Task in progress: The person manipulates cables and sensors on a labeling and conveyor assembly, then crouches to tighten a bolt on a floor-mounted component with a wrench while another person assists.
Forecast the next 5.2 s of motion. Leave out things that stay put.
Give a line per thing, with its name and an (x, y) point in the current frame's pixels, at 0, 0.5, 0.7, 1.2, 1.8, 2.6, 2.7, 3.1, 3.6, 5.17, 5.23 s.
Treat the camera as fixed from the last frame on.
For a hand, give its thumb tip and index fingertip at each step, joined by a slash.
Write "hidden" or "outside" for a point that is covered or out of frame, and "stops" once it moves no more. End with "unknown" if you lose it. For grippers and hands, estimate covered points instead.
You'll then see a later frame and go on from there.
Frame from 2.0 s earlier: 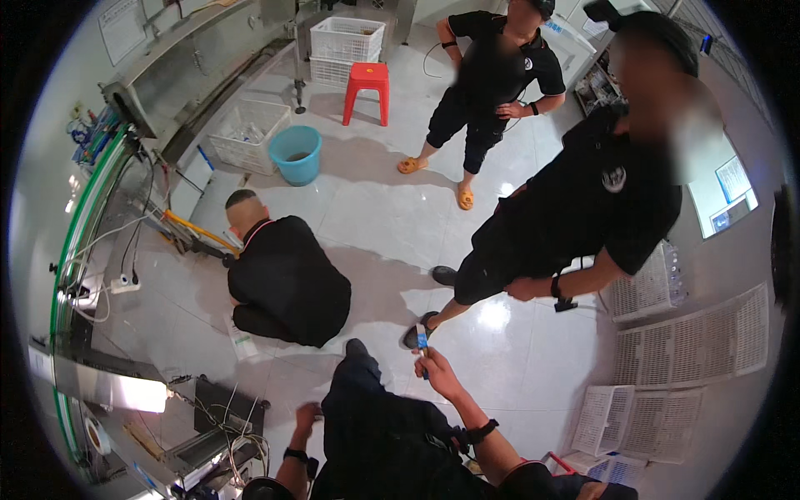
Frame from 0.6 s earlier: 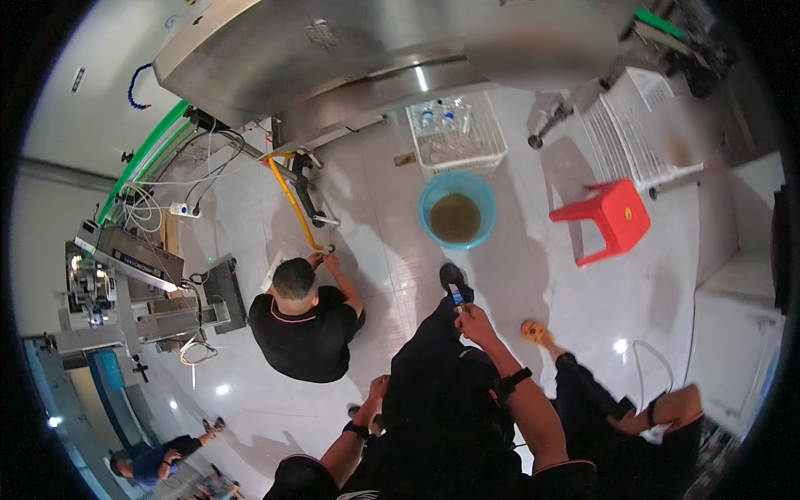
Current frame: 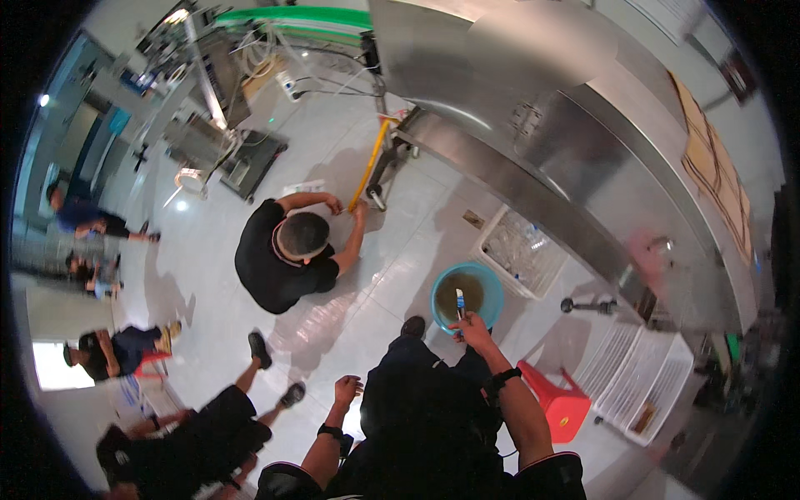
small blue utility knife: (460, 305) (475, 288) (478, 287) (465, 294) (465, 297) (459, 282) (459, 280) stops
left hand: (356, 378)/(361, 379) (435, 413)/(435, 411) (446, 419)/(447, 417) (446, 415)/(446, 413) (441, 419)/(439, 416) (448, 415)/(450, 410) stops
right hand: (461, 319)/(459, 317) (484, 296)/(480, 295) (485, 297)/(482, 294) (473, 302)/(471, 302) (470, 304)/(469, 303) (470, 289)/(468, 290) (470, 288)/(468, 289) (467, 285)/(466, 287) stops

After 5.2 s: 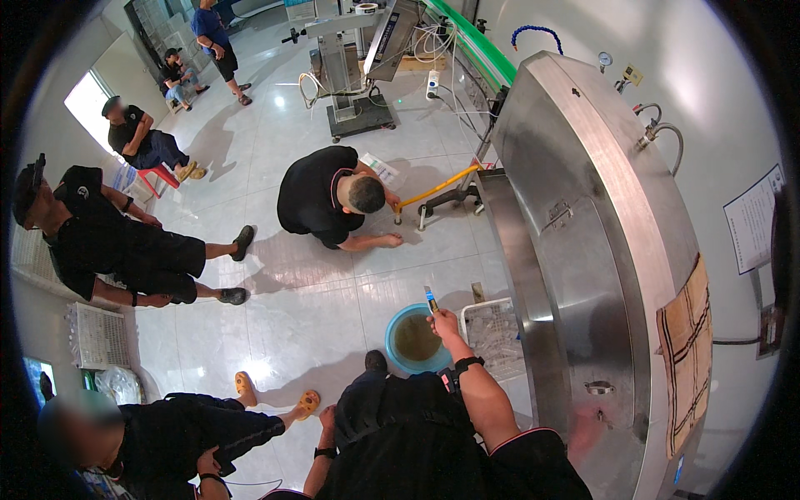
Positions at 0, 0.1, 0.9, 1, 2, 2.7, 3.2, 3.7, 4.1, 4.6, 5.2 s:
small blue utility knife: (431, 300) (431, 300) (433, 297) (431, 297) (432, 294) (407, 278) hidden hidden hidden hidden hidden
left hand: (333, 405)/(338, 402) (334, 405)/(338, 402) (334, 406)/(338, 405) (333, 407)/(338, 405) (339, 410)/(341, 410) (334, 442)/(330, 445) (212, 442)/(217, 454) (330, 428)/(336, 427) (348, 430)/(349, 428) (337, 423)/(340, 420) (316, 428)/(320, 427)
right hand: (435, 310)/(433, 312) (434, 310)/(432, 313) (435, 306)/(433, 309) (434, 305)/(432, 308) (435, 304)/(433, 306) (410, 282)/(407, 291) (406, 271)/(406, 275) (428, 329)/(427, 335) (458, 362)/(456, 364) (469, 387)/(467, 388) (450, 397)/(448, 399)

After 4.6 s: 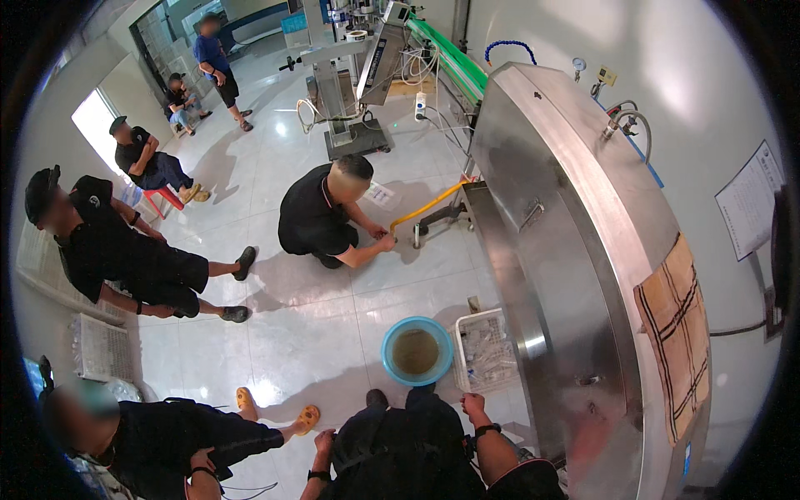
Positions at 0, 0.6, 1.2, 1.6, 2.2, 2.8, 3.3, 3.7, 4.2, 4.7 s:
left hand: (332, 430)/(335, 427) (312, 435)/(316, 434) (329, 436)/(331, 434) (331, 434)/(335, 434) (332, 437)/(335, 436) (335, 440)/(337, 440) (337, 442)/(340, 441) (339, 442)/(339, 439) (342, 437)/(342, 433) (346, 435)/(345, 431)
right hand: (463, 394)/(462, 395) (443, 403)/(443, 405) (447, 394)/(447, 395) (454, 395)/(453, 397) (454, 396)/(452, 397) (455, 396)/(453, 397) (455, 393)/(453, 395) (455, 394)/(453, 395) (458, 395)/(456, 398) (461, 394)/(458, 400)

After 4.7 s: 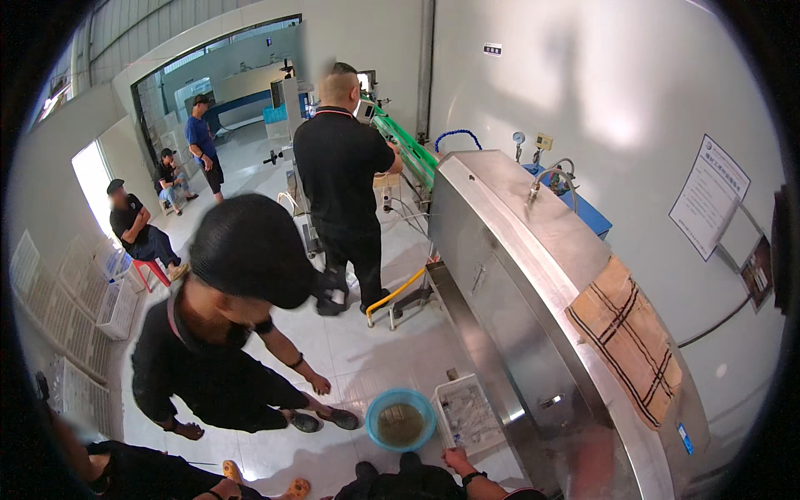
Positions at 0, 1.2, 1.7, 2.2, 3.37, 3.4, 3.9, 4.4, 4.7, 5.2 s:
left hand: (335, 496)/(334, 494) (340, 496)/(342, 496) (341, 495)/(345, 499) (339, 496)/(345, 498) (309, 445)/(309, 449) (311, 447)/(310, 450) (311, 437)/(315, 439) (314, 456)/(318, 458) (309, 449)/(314, 452) (297, 443)/(302, 446)
right hand: (444, 449)/(442, 455) (452, 452)/(451, 455) (454, 451)/(453, 454) (451, 449)/(450, 452) (425, 457)/(425, 459) (427, 460)/(427, 461) (422, 462)/(422, 466) (424, 456)/(425, 460) (421, 454)/(422, 458) (408, 448)/(412, 452)

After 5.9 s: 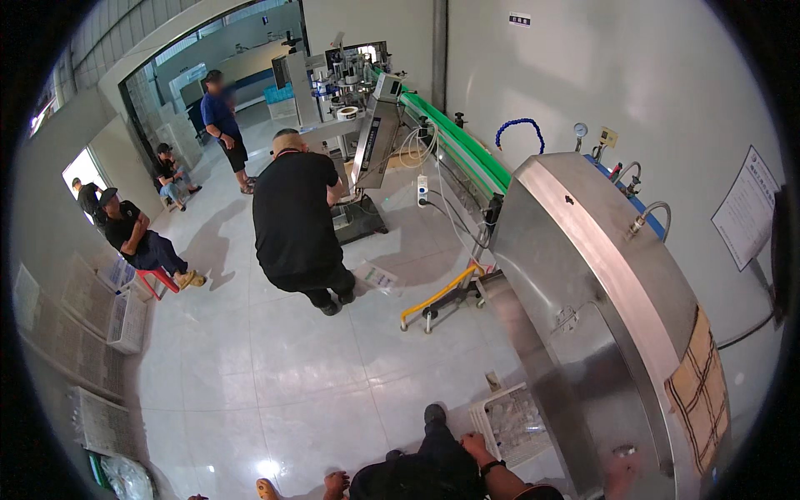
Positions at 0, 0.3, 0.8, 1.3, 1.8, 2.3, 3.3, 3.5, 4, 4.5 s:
left hand: (342, 471)/(346, 472) (354, 451)/(359, 451) (342, 449)/(346, 448) (298, 440)/(303, 438) (255, 428)/(258, 427) (199, 379)/(202, 379) (153, 309)/(155, 309) (157, 302)/(160, 303) (168, 280)/(170, 283) (180, 232)/(182, 234)
right hand: (462, 435)/(462, 439) (459, 402)/(459, 404) (459, 400)/(460, 402) (418, 392)/(421, 392) (329, 355)/(333, 359) (266, 319)/(272, 322) (206, 318)/(210, 323) (199, 314)/(203, 320) (203, 274)/(206, 279) (210, 242)/(212, 247)

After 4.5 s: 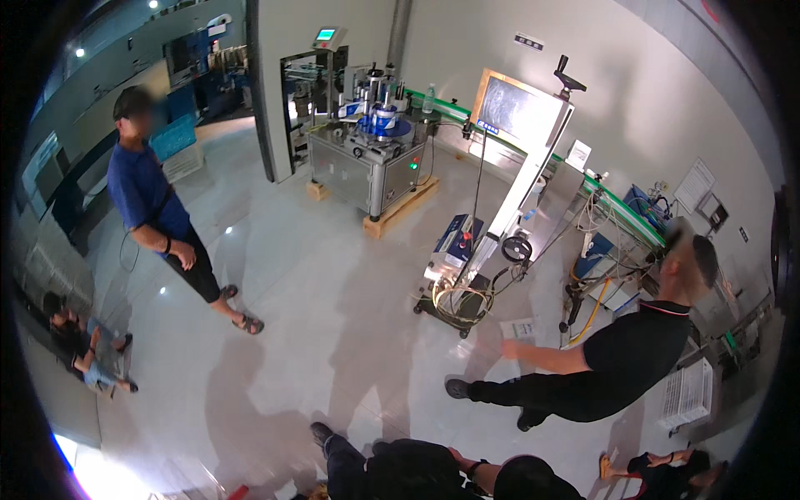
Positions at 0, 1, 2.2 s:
left hand: (316, 494)/(315, 491) (244, 359)/(248, 356) (256, 314)/(261, 315)
right hand: (430, 455)/(433, 455) (339, 420)/(343, 426) (308, 391)/(307, 398)

